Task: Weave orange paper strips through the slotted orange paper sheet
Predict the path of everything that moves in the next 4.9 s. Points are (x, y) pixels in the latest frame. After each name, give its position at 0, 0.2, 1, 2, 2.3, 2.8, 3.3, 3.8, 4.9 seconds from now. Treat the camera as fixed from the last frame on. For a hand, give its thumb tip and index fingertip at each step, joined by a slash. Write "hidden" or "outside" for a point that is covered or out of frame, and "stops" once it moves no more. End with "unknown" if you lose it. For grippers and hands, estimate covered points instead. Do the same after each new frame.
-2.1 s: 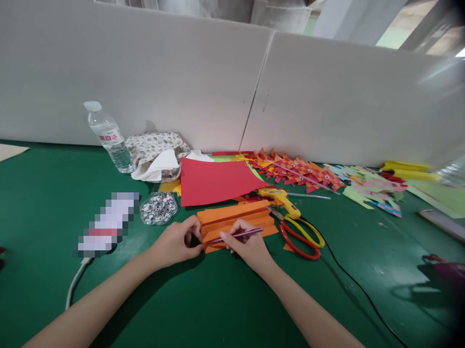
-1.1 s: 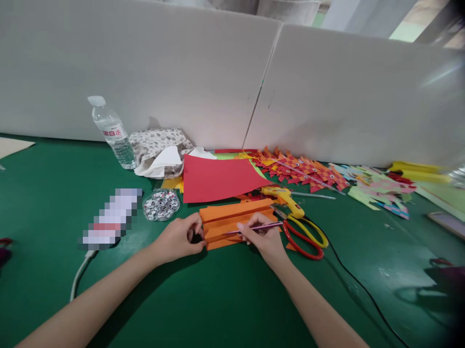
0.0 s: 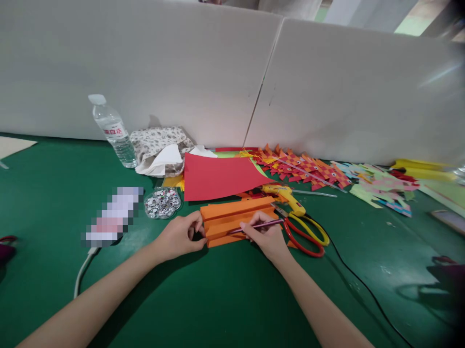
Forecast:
pleated orange paper sheet: (238, 220) (239, 221) (239, 220) (239, 221) (239, 221) (240, 220) (240, 222) (238, 215) (235, 258)
purple craft knife: (259, 225) (258, 227) (252, 228) (249, 230) (252, 230) (263, 225) (277, 224) (313, 227) (265, 245)
left hand: (201, 241)/(194, 232) (202, 240)/(194, 232) (202, 240)/(193, 233) (202, 240)/(193, 233) (202, 240)/(193, 233) (202, 241)/(192, 234) (204, 240)/(193, 233) (203, 227)/(198, 220) (216, 236)/(213, 220)
right hand: (241, 223)/(253, 231) (239, 222)/(249, 230) (236, 225)/(247, 232) (230, 228)/(242, 235) (234, 226)/(245, 233) (244, 223)/(255, 229) (258, 220)/(270, 227) (295, 208)/(292, 207) (237, 237)/(251, 226)

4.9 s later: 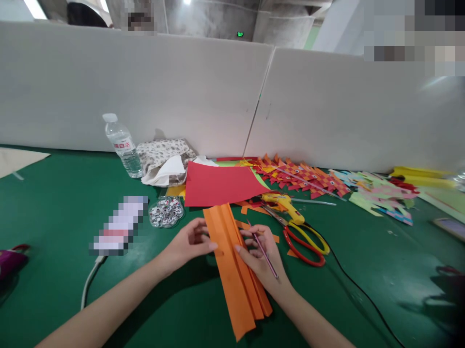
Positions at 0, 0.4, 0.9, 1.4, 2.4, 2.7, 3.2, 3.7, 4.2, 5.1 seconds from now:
pleated orange paper sheet: (235, 266) (233, 257) (235, 257) (233, 262) (239, 294) (246, 296) (249, 299) (263, 294) (252, 274) (252, 246)
purple craft knife: (264, 253) (267, 246) (266, 245) (264, 247) (261, 244) (262, 245) (264, 247) (276, 244) (289, 241) (289, 235)
orange paper strip: hidden hidden hidden hidden hidden (221, 299) (226, 301) (222, 300) (229, 271) (223, 250)
left hand: (217, 244)/(214, 229) (220, 244)/(218, 248) (220, 242)/(218, 244) (219, 240)/(217, 243) (221, 250)/(222, 255) (221, 251)/(220, 259) (220, 245)/(215, 256) (218, 240)/(211, 250) (220, 249)/(217, 223) (226, 276)/(222, 283)
right hand: (237, 245)/(250, 235) (242, 242)/(255, 231) (242, 239)/(256, 230) (240, 243)/(252, 231) (236, 249)/(249, 231) (239, 248)/(250, 231) (239, 243)/(249, 233) (250, 233)/(262, 230) (275, 223)/(281, 222) (278, 227)/(283, 215)

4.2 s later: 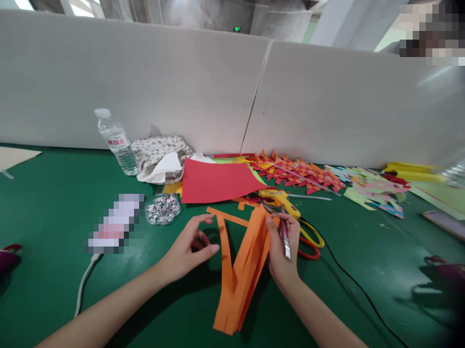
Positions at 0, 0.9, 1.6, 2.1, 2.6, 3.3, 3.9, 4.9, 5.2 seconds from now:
pleated orange paper sheet: (248, 268) (249, 241) (237, 209) (247, 206) (278, 197) (217, 235) (182, 212) (220, 229) (224, 231)
purple craft knife: (285, 235) (285, 229) (265, 244) (272, 244) (293, 240) (267, 247) (262, 234) (287, 232) (283, 238)
orange paper strip: (226, 266) (221, 245) (219, 236) (220, 230) (174, 192) hidden hidden (209, 203) (209, 203)
left hand: (217, 244)/(214, 218) (223, 271)/(219, 278) (221, 246)/(218, 237) (217, 243)/(209, 241) (192, 225)/(177, 195) (223, 250)/(222, 253) (197, 216)/(199, 225) (202, 240)/(210, 240) (216, 250)/(222, 248)
right hand: (271, 218)/(277, 217) (274, 222)/(280, 209) (239, 239)/(245, 223) (246, 231)/(250, 221) (270, 222)/(275, 212) (246, 246)/(239, 231) (248, 226)/(247, 221) (277, 217)/(274, 216) (263, 230)/(266, 225)

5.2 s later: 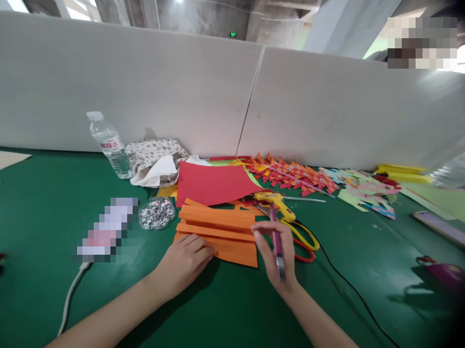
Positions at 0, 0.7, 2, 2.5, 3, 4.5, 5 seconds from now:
pleated orange paper sheet: (218, 236) (222, 224) (218, 230) stops
purple craft knife: (277, 243) (242, 255) (259, 238) (243, 241) (253, 240) (246, 244) (260, 243)
left hand: (210, 255)/(216, 253) (185, 229)/(191, 217) (200, 241)/(208, 240) (200, 243)/(207, 244) stops
right hand: (257, 234)/(260, 229) (245, 252)/(235, 249) (246, 229)/(240, 238) (229, 239)/(235, 244) (238, 240)/(243, 243) (233, 242)/(238, 246) (249, 239)/(253, 244)

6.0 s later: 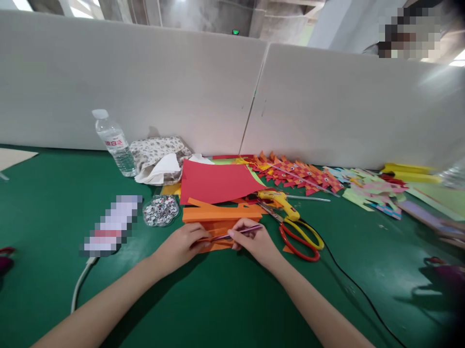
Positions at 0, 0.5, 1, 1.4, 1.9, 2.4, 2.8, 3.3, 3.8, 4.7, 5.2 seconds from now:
purple craft knife: (240, 232) (280, 231) (280, 230) (245, 236) (311, 233) (241, 236) (308, 234) (248, 237) (287, 234) (288, 232) (298, 233)
right hand: (228, 230)/(233, 234) (266, 229)/(271, 235) (266, 227)/(271, 233) (235, 231)/(240, 238) (297, 229)/(299, 234) (229, 232)/(235, 238) (293, 230)/(296, 236) (237, 233)/(242, 239) (273, 232)/(278, 238) (275, 230)/(279, 236) (287, 231)/(290, 236)

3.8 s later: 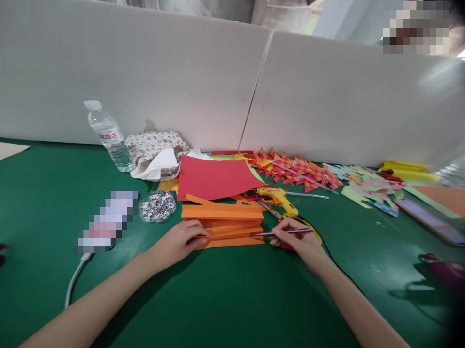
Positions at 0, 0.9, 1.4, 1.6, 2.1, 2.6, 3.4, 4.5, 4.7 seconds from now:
purple craft knife: (286, 232) (287, 230) (297, 231) (309, 231) (260, 237) (254, 233) (266, 234) (301, 227) (301, 229)
right hand: (272, 230)/(277, 235) (274, 228)/(278, 234) (286, 229)/(289, 234) (294, 227)/(297, 233) (248, 233)/(252, 239) (243, 229)/(249, 235) (253, 231)/(255, 238) (285, 224)/(290, 230) (282, 224)/(287, 231)

